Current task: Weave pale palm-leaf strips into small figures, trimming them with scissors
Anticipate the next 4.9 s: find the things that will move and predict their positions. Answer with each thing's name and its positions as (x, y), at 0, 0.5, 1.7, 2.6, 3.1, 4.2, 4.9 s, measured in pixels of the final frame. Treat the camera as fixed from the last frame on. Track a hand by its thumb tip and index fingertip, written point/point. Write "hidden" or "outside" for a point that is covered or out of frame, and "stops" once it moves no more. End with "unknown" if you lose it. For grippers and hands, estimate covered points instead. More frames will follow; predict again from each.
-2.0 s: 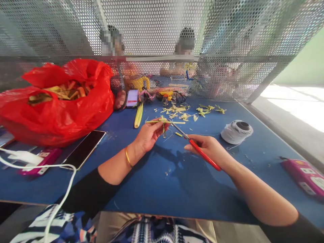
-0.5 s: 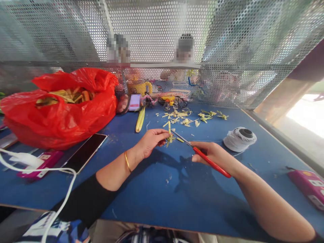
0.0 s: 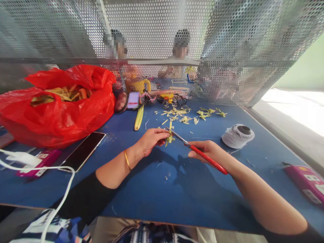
scissors with red and yellow handles: (195, 149) (194, 149) (183, 151) (184, 158) stops
left hand: (172, 136)/(172, 135) (172, 135)/(172, 136) (170, 130)/(169, 126) (175, 135)/(172, 132) (175, 134)/(171, 131) (178, 136)/(174, 136) (178, 135)/(175, 138)
right hand: (184, 156)/(188, 158) (184, 156)/(188, 158) (187, 151)/(185, 150) (177, 132)/(177, 135) (177, 134)/(179, 133) (172, 141)/(172, 145) (173, 141)/(175, 148)

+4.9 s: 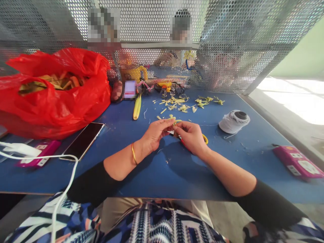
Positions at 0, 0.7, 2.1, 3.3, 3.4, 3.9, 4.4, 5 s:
small woven leaf figure: (174, 122) (171, 120) (170, 120) (167, 120) (167, 119) (168, 119) (171, 122) (176, 127)
left hand: (178, 121)/(174, 124) (178, 124)/(174, 125) (176, 119)/(170, 121) (175, 122)/(171, 121) (174, 122)/(171, 121) (175, 123)/(171, 122) (178, 126)/(174, 125) (182, 139)/(177, 128)
right hand: (173, 127)/(175, 134) (172, 128)/(174, 134) (174, 129)/(174, 133) (175, 124)/(175, 133) (172, 128)/(174, 136) (177, 123)/(180, 130) (175, 125)/(178, 132) (171, 128)/(177, 133)

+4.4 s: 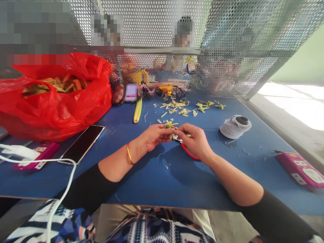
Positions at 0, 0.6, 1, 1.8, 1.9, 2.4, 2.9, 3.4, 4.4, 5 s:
small woven leaf figure: (171, 126) (176, 131) (180, 129) (180, 129) (180, 129) (177, 131) (176, 131) (176, 131) (174, 126) hidden
left hand: (178, 131)/(174, 129) (182, 143)/(178, 132) (183, 139)/(178, 141) (177, 138)/(177, 136) (179, 137)/(177, 137) (180, 139)/(176, 142) (182, 136)/(175, 139) (184, 136)/(179, 135) (175, 126)/(170, 126) (169, 127)/(167, 123)
right hand: (176, 129)/(178, 137) (172, 132)/(178, 137) (177, 127)/(183, 132) (177, 128)/(182, 132) (176, 128)/(182, 132) (172, 132)/(179, 136) (174, 128)/(179, 133) (176, 128)/(180, 134) (171, 132)/(176, 138) (194, 137)/(194, 136)

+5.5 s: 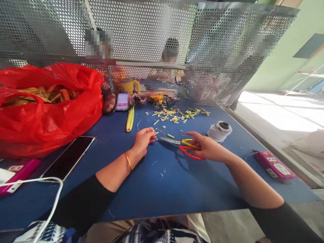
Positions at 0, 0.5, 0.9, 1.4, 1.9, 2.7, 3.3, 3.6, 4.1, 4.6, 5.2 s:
scissors with red and yellow handles: (184, 145) (194, 136) (201, 130) (185, 130) (194, 125) (173, 138) (181, 145) stops
green leaf husk: (130, 119) (130, 119) (130, 119) (130, 119) (130, 119) (131, 120) (158, 118) (159, 125) (160, 126) (163, 127) (160, 128)
left hand: (156, 133)/(155, 130) (159, 134)/(157, 131) (159, 135)/(158, 132) (159, 136)/(160, 133) (165, 127)/(171, 125) (131, 128)/(130, 127) (159, 134)/(153, 134) (158, 134)/(155, 139) (154, 136)/(153, 139) (158, 136)/(155, 141) (155, 139)/(155, 139)

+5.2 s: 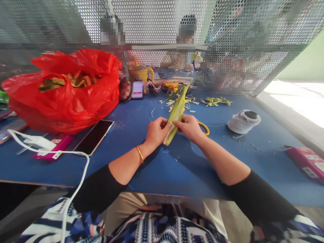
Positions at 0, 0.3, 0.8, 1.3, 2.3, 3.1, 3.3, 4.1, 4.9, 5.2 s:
green leaf husk: (176, 115) (175, 115) (174, 114) (165, 115) (159, 111) (153, 116) (154, 116) (139, 119) stops
wide pale leaf strip: hidden hidden hidden hidden (172, 104) (178, 108) (183, 111) (167, 120) (184, 113) (180, 108)
narrow pale leaf strip: hidden hidden hidden hidden hidden hidden hidden hidden (160, 122) (161, 135)
left hand: (170, 126)/(169, 126) (169, 122)/(170, 124) (170, 123)/(171, 125) (169, 126)/(168, 125) (162, 122)/(163, 123) (161, 121)/(162, 121) (160, 122)/(161, 121) (169, 118)/(167, 123) (162, 116)/(161, 122) (163, 119)/(164, 120)
right hand: (173, 124)/(174, 124) (171, 122)/(175, 122) (172, 122)/(176, 123) (173, 120)/(172, 119) (173, 120)/(176, 123) (180, 112)/(182, 115) (188, 108)/(189, 110) (173, 121)/(174, 124) (188, 109)/(188, 113) (186, 105)/(187, 110)

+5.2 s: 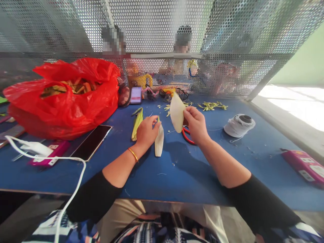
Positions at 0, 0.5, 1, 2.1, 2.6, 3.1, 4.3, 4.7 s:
wide pale leaf strip: (177, 113) (156, 121) (155, 121) (146, 109) (158, 128) (179, 112) (166, 121) (168, 121)
narrow pale leaf strip: (159, 139) (158, 142) (158, 142) (161, 131) (169, 138) (172, 138) (175, 133) (169, 132)
left hand: (160, 124)/(161, 124) (158, 117)/(158, 118) (162, 118)/(159, 119) (151, 103)/(145, 106) (163, 113)/(161, 114) (179, 118)/(181, 115) (177, 104)/(173, 105) (189, 119)/(181, 118)
right hand: (182, 110)/(183, 115) (163, 134)/(166, 133) (164, 128)/(169, 129) (159, 142)/(157, 145) (177, 117)/(178, 117) (183, 113)/(184, 109) (189, 107)/(192, 113) (188, 105)/(189, 111)

